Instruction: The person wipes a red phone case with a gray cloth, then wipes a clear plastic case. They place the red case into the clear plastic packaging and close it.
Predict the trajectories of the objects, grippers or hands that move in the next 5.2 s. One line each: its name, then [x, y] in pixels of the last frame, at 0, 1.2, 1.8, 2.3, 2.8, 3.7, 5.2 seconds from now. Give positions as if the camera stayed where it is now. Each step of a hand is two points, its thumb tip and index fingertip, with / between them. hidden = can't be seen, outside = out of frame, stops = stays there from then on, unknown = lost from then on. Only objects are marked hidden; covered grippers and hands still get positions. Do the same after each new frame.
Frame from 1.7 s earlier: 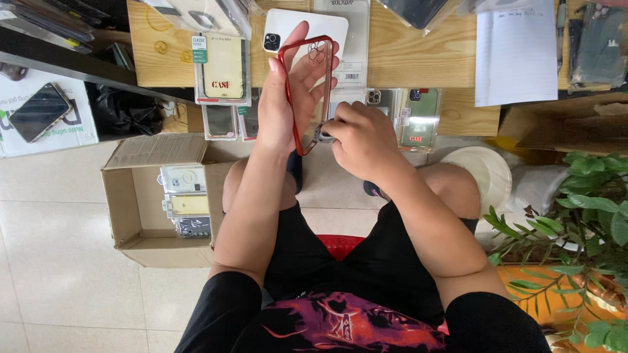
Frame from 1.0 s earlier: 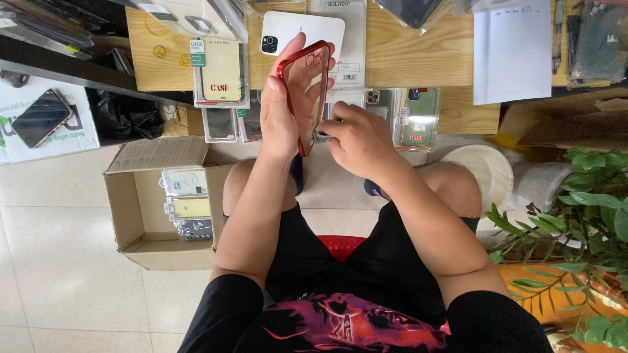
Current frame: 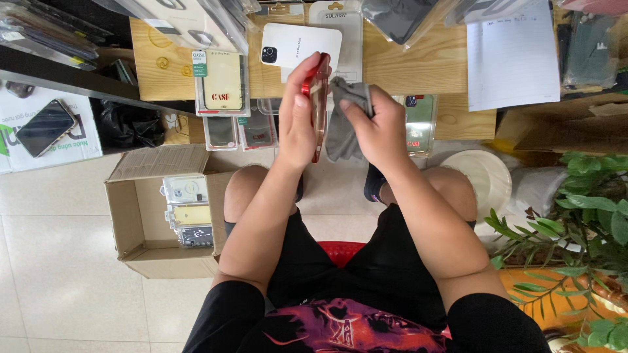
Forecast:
red-edged clear phone case: [317, 104] [300, 99] [311, 104] [337, 118] [333, 128] [310, 113] [282, 83]
gray cloth: [346, 118] [329, 164] [343, 116] [349, 114] [331, 117] [318, 163] [325, 135]
left hand: [300, 97]/[314, 58] [273, 109]/[288, 64] [287, 108]/[303, 63] [318, 108]/[337, 74] [302, 91]/[335, 68] [275, 77]/[313, 53] [280, 84]/[283, 38]
right hand: [345, 101]/[347, 98] [315, 155]/[332, 156] [337, 109]/[338, 104] [348, 99]/[342, 99] [326, 121]/[318, 116] [326, 165]/[310, 164] [316, 141]/[317, 126]

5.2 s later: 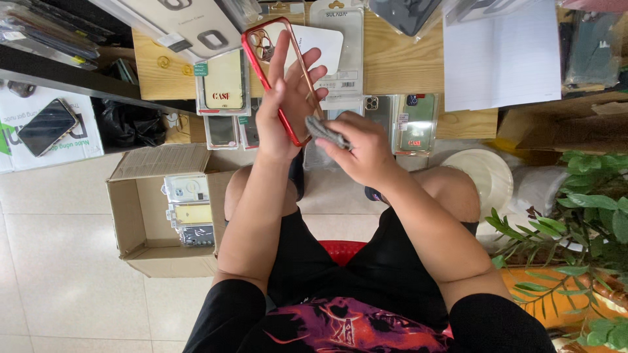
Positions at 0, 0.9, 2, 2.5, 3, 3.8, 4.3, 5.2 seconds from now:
red-edged clear phone case: [284, 81] [316, 85] [276, 69] [331, 92] [353, 116] [357, 120] [356, 113] [294, 85]
gray cloth: [327, 133] [311, 121] [307, 176] [348, 107] [382, 80] [360, 98] [341, 109] [357, 124]
left hand: [282, 82]/[285, 36] [279, 82]/[329, 59] [241, 66]/[274, 31] [300, 90]/[340, 65] [338, 111]/[368, 91] [342, 109]/[366, 93] [335, 102]/[355, 107] [255, 75]/[301, 52]
right hand: [318, 140]/[319, 124] [320, 137]/[308, 120] [314, 161]/[305, 156] [357, 99]/[361, 82] [395, 66]/[399, 52] [375, 90]/[376, 78] [358, 101]/[354, 87] [368, 111]/[371, 100]

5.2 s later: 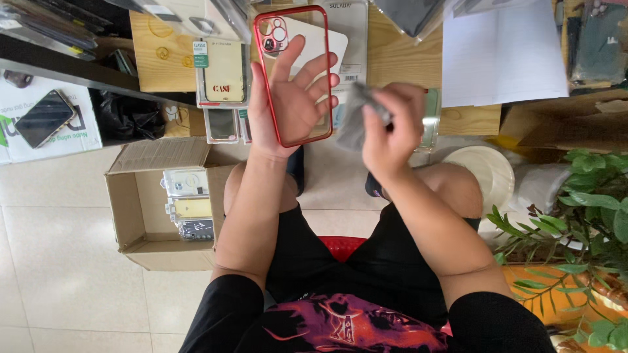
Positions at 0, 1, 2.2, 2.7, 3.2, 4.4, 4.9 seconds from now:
red-edged clear phone case: [294, 76] [324, 87] [307, 85] [307, 85] [313, 82] [323, 85] [320, 82]
gray cloth: [358, 118] [341, 88] [413, 76] [419, 63] stops
gray and black pen: [579, 39] [579, 39] [579, 39] [579, 39] [579, 39] [546, 28] [549, 30]
white lined notepad: [503, 53] [503, 53] [503, 53] [503, 53] [545, 54] [512, 46] [512, 46]
left hand: [255, 65]/[302, 42] [288, 71]/[321, 46] [267, 72]/[314, 41] [266, 72]/[314, 41] [274, 69]/[322, 41] [286, 69]/[336, 47] [282, 67]/[333, 46]
right hand: [371, 104]/[373, 93] [311, 127]/[302, 121] [426, 38]/[439, 7] [428, 40]/[431, 14] [484, 33]/[503, 13] [537, 49]/[549, 36] [544, 51]/[553, 48]

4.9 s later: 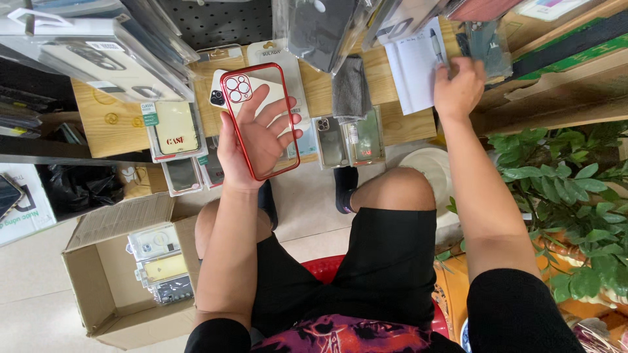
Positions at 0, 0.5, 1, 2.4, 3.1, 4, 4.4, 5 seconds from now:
red-edged clear phone case: [261, 122] [248, 116] [243, 124] [251, 110] [238, 105] [253, 105] [251, 103] [288, 128]
white phone-shaped insert card: [249, 92] [249, 92] [249, 92] [249, 100] [258, 88] [253, 104] [251, 103] [288, 128]
left hand: [223, 115]/[266, 90] [206, 109]/[249, 82] [196, 120]/[236, 86] [227, 113]/[248, 100] [211, 109]/[233, 95] [228, 106]/[243, 98] [226, 105]/[239, 97] [275, 133]/[269, 94]
right hand: [443, 66]/[449, 62] [340, 82]/[340, 79] [299, 134]/[295, 138] [269, 110]/[270, 89] [282, 101]/[280, 96] [285, 112]/[279, 107] [279, 120]/[275, 115] [295, 116]/[285, 88]

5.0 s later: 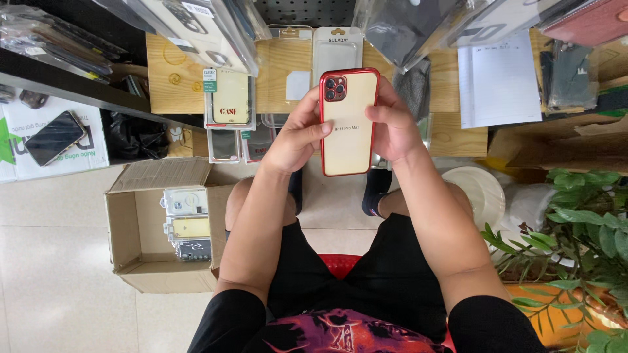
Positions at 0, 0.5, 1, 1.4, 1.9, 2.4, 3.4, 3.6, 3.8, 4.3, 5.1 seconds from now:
red-edged clear phone case: [347, 122] [342, 120] [351, 119] [350, 119] [352, 117] [326, 100] [335, 117] [341, 125] [352, 127] [384, 116] [383, 112]
white phone-shaped insert card: [347, 122] [344, 120] [354, 119] [352, 119] [354, 117] [326, 101] [334, 118] [341, 125] [351, 128] [383, 116] [384, 113]
gray and black pen: [545, 80] [545, 80] [544, 56] [505, 65] [508, 71] [511, 77] stops
clear plastic packaging tray: [339, 57] [339, 57] [339, 57] [339, 57] [339, 57] [339, 57] [339, 57] [339, 57] [339, 57] [339, 57] [337, 80]
left hand: [332, 124]/[334, 83] [325, 125]/[320, 80] [339, 123]/[337, 80] [338, 123]/[336, 79] [340, 121]/[338, 78] [306, 100]/[300, 62] [311, 102]/[314, 81] [318, 105]/[322, 87] [321, 98]/[331, 87] [342, 127]/[328, 95] [347, 116]/[327, 83]
right hand: [359, 110]/[355, 80] [450, 89]/[451, 91] [538, 81]/[547, 62] [506, 80]/[508, 66] [519, 87]/[518, 65] [422, 98]/[423, 86] [346, 131]/[345, 102] [355, 114]/[351, 90] [357, 119]/[354, 91] [387, 105]/[394, 84] [385, 100]/[392, 80]

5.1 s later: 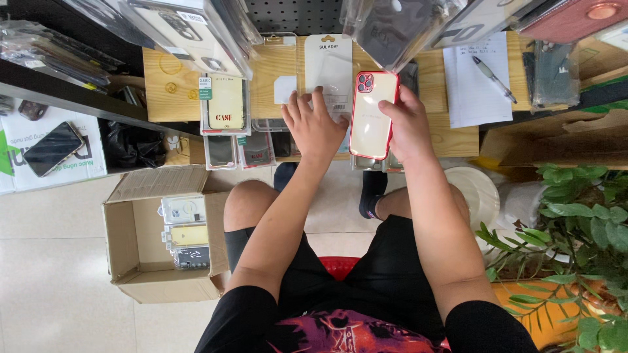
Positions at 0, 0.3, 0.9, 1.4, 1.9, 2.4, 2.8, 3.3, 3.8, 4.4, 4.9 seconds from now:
red-edged clear phone case: [374, 116] [377, 115] [379, 107] [357, 117] [353, 119] [343, 121] [334, 125] [330, 125] [323, 99] [334, 109] [361, 101]
white phone-shaped insert card: [374, 116] [377, 115] [379, 107] [357, 117] [353, 119] [343, 121] [334, 125] [330, 125] [323, 99] [334, 109] [361, 101]
clear plastic packaging tray: [329, 86] [330, 84] [340, 80] [335, 100] [345, 108] [342, 116] [335, 122] [332, 121] [323, 97] [335, 108] [361, 100]
left hand: [340, 121]/[319, 89] [340, 124]/[322, 83] [327, 113]/[327, 83] [331, 123]/[343, 117] [345, 128]/[339, 117] [335, 127]/[337, 114] [317, 103]/[327, 113] [315, 101]/[323, 106] [309, 103]/[313, 98] [323, 109]/[326, 106] [285, 110]/[268, 96]
right hand: [375, 104]/[381, 84] [383, 100]/[387, 83] [383, 93]/[388, 76] [362, 104]/[368, 84] [356, 108]/[365, 80] [356, 104]/[369, 81] [351, 113]/[357, 95] [348, 115]/[348, 109] [343, 119]/[343, 112] [347, 116]/[348, 106] [371, 102]/[374, 99]

